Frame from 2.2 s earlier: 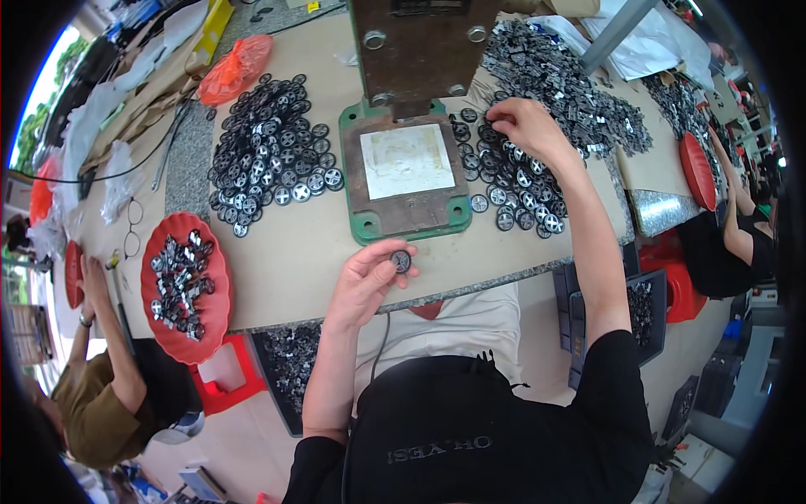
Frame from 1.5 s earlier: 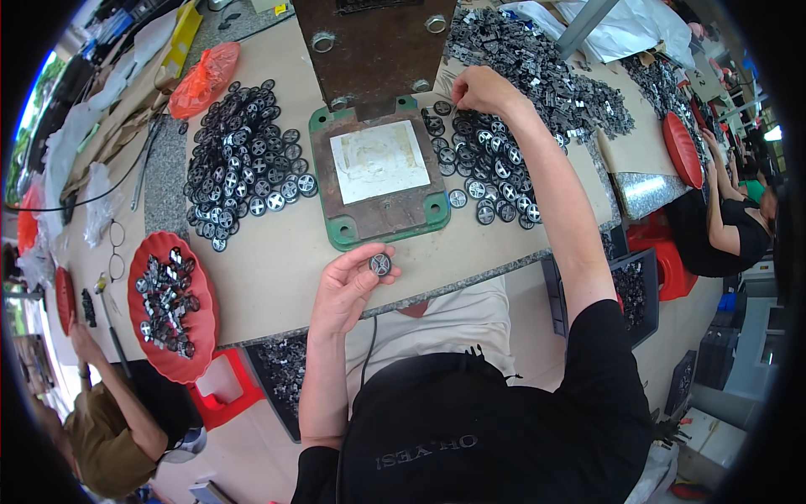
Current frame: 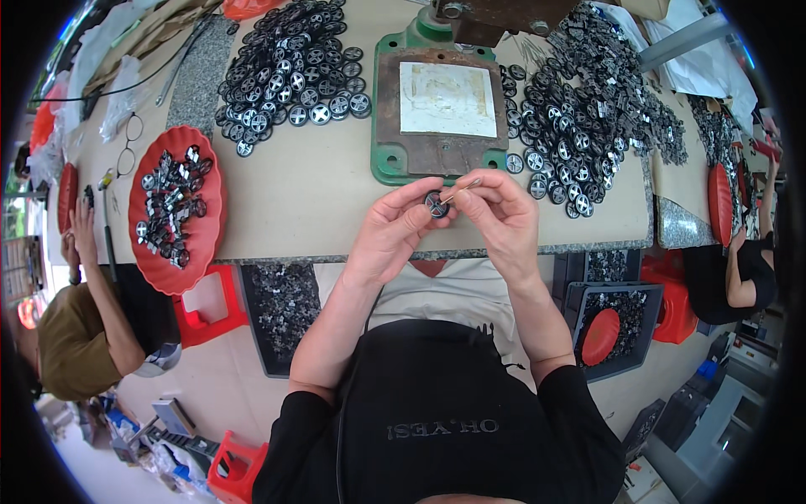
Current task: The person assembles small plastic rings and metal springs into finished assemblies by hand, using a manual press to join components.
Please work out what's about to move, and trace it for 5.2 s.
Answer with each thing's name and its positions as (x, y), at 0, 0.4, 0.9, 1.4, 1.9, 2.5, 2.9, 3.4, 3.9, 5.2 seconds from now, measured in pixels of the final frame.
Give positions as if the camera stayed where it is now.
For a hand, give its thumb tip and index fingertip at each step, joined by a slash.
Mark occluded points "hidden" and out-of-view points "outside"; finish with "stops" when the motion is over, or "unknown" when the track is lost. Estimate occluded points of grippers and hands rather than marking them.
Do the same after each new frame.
black spoked plastic wheel: (436, 203) (436, 205) (438, 202) (432, 205) (429, 207) (425, 208) (456, 202) (454, 197) (462, 203) (436, 212)
thin metal axle pin: (461, 190) (455, 199) (453, 199) (449, 201) (448, 202) (447, 204) hidden hidden hidden (460, 206)
left hand: (424, 207)/(437, 178) (424, 209)/(436, 183) (430, 207)/(438, 179) (424, 205)/(437, 185) (420, 208)/(431, 185) (415, 209)/(429, 185) (443, 206)/(457, 183) (442, 198)/(458, 174) (450, 206)/(464, 182) (435, 221)/(436, 193)
right hand: (464, 195)/(461, 181) (458, 201)/(455, 192) (463, 195)/(458, 192) (469, 198)/(461, 189) (551, 124)/(548, 117) (566, 50)/(575, 49) (564, 53)/(566, 36) (559, 49)/(564, 31) (588, 43)/(584, 43) (507, 195)/(496, 172)

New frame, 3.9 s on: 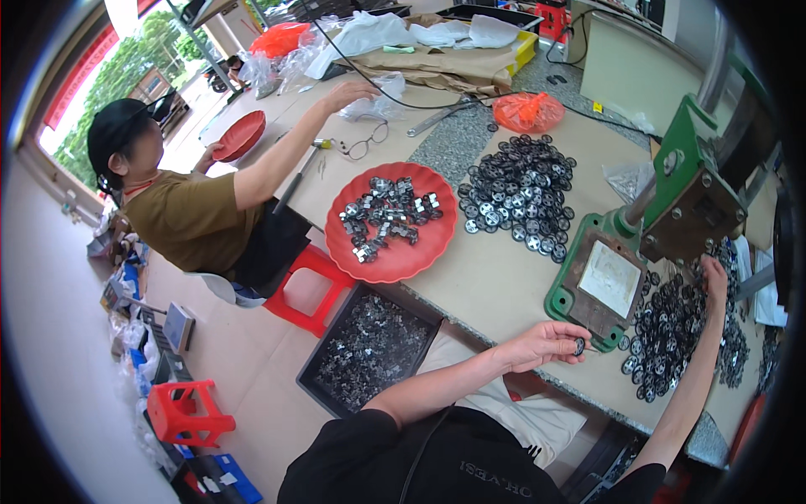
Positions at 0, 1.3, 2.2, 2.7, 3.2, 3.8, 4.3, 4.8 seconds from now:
black spoked plastic wheel: (579, 346) (564, 343) (567, 342) (567, 344) (566, 350) (567, 354) (564, 361) (570, 360)
thin metal axle pin: hidden (579, 347) (583, 345) (580, 347) (578, 355) (577, 359) (574, 365) (592, 369)
gray plastic chassis piece: hidden (606, 347) (606, 348) (600, 353) (597, 364) (590, 372) (585, 377) (582, 363)
left hand: (572, 344)/(587, 334) (560, 348)/(569, 332) (566, 350)/(574, 329) (564, 353)/(573, 331) (563, 360)/(573, 339) (564, 366)/(577, 344) (560, 371)/(574, 353) (568, 371)/(579, 352)
right hand: (705, 262)/(703, 261) (610, 353)/(610, 335) (603, 351)/(608, 336) (592, 356)/(600, 343) (590, 365)/(595, 352) (583, 370)/(588, 362) (579, 373)/(585, 364) (576, 371)/(580, 360)

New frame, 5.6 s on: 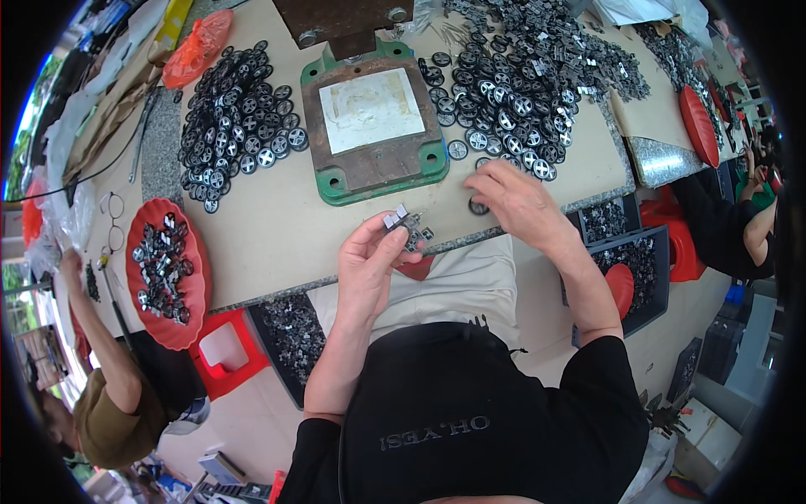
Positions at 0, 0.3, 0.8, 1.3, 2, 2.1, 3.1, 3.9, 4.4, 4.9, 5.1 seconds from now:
gray plastic chassis piece: (405, 226) (402, 226) (419, 231) (422, 231) (412, 218) (411, 218) (369, 92) (362, 95) (366, 99) (141, 234) hidden
black spoked plastic wheel: (479, 205) (474, 212) (448, 214) (445, 217) (428, 198) (429, 199) (358, 76) (350, 81) (351, 85) hidden hidden
left hand: (398, 232)/(400, 211) (396, 231)/(397, 213) (414, 238)/(415, 220) (415, 239)/(417, 225) (412, 229)/(408, 209) (410, 228)/(407, 207) (363, 100)/(352, 89) (363, 103)/(348, 89) (354, 105)/(339, 91) (156, 210)/(132, 207) (211, 181)/(189, 171)
right hand: (488, 193)/(477, 179) (485, 210)/(474, 191) (457, 228)/(437, 201) (456, 229)/(434, 203) (435, 226)/(431, 222) (433, 230)/(429, 227) (457, 190)/(454, 178) unknown

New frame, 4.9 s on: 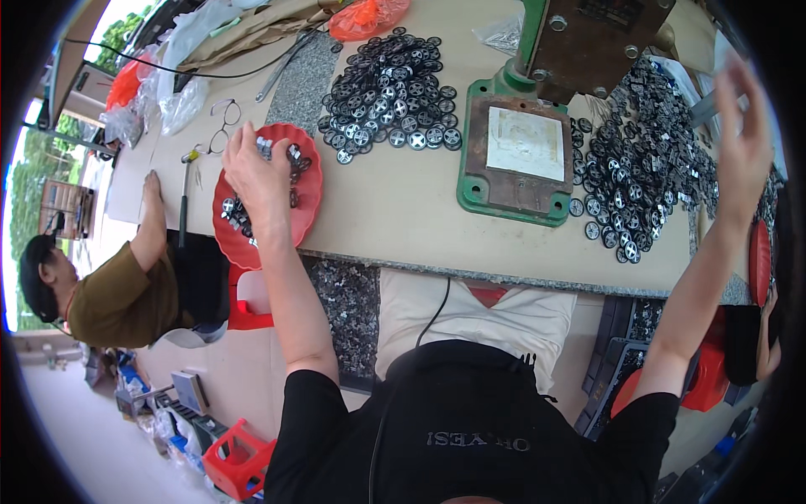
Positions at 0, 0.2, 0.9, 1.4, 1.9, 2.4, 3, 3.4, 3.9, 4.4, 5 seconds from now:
black spoked plastic wheel: hidden hidden (354, 139) (439, 200) (468, 233) (498, 251) (528, 241) (526, 246) (528, 251) (529, 256) (519, 249)
thin metal axle pin: hidden hidden hidden hidden hidden hidden (555, 229) (544, 236) (546, 246) (542, 253) (533, 247)
left hand: (291, 136)/(267, 122) (352, 137)/(334, 119) (363, 138)/(351, 122) (439, 194)/(446, 181) (459, 232)/(473, 213) (490, 250)/(504, 233) (516, 240)/(530, 219) (514, 245)/(527, 224) (524, 256)/(530, 231) (524, 260)/(533, 239) (511, 249)/(522, 234)
right hand: (701, 102)/(708, 77) (699, 214)/(688, 188) unknown

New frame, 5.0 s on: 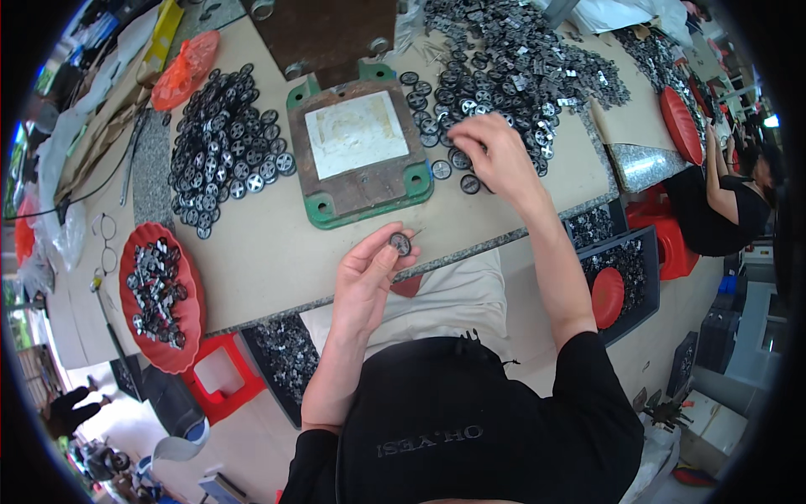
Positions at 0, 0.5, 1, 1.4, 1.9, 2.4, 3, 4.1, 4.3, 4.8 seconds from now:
thin metal axle pin: (414, 234) (415, 237) (412, 234) (420, 220) (418, 223) (412, 228) (415, 234) (438, 234) (428, 233) (429, 233)
gray plastic chassis piece: hidden hidden (461, 33) (461, 174) (446, 202) (448, 215) (445, 220) (424, 243) (414, 243) (415, 246)
black spoked plastic wheel: (441, 169) (441, 169) (441, 169) (441, 169) (441, 169) (441, 169) (441, 169) (441, 169) (441, 169) (440, 207)
left hand: (390, 248)/(398, 225) (390, 250)/(397, 227) (386, 249)/(394, 225) (392, 237)/(394, 211) (394, 242)/(390, 216) (393, 249)/(384, 222) (402, 253)/(392, 225) (416, 254)/(409, 225) (409, 252)/(406, 229) (404, 249)/(405, 229)
right hand: (466, 136)/(461, 130) (457, 42)/(450, 30) (473, 35)/(479, 31) (468, 173)/(449, 162) (452, 205)/(436, 196) (446, 218)/(435, 204) (446, 225)/(438, 214) (433, 255)/(426, 230) (460, 204)/(454, 183) (446, 208)/(441, 192)

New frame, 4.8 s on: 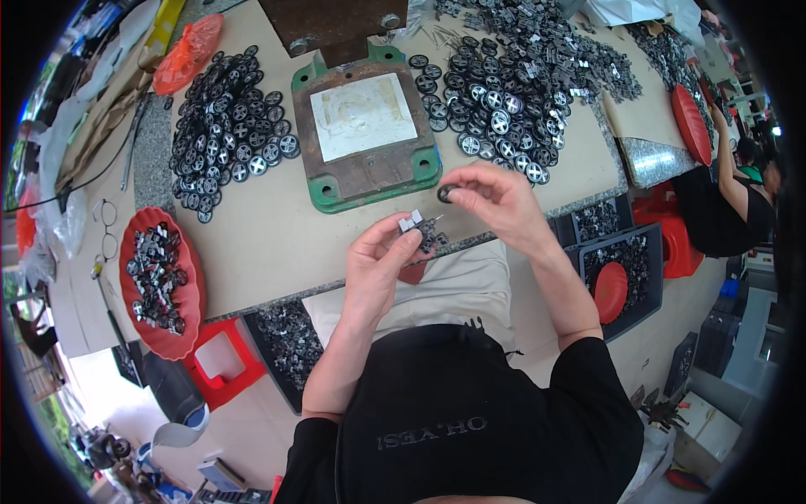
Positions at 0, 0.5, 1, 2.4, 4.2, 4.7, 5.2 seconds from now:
gray plastic chassis piece: (421, 232) (429, 238) (424, 234) (410, 218) (365, 99) (365, 106) (136, 237)
black spoked plastic wheel: (448, 193) (451, 226) (453, 220) (432, 199) (355, 85) (354, 96) (135, 202)
left hand: (410, 235)/(411, 214) (416, 241)/(420, 221) (416, 240)/(416, 219) (409, 232)/(404, 211) (355, 109)/(342, 100) (355, 111)/(341, 102) (140, 214)/(121, 207)
right hand: (454, 194)/(449, 177) (458, 239)/(435, 210) (458, 243)/(440, 209) (434, 227)/(428, 216) unknown

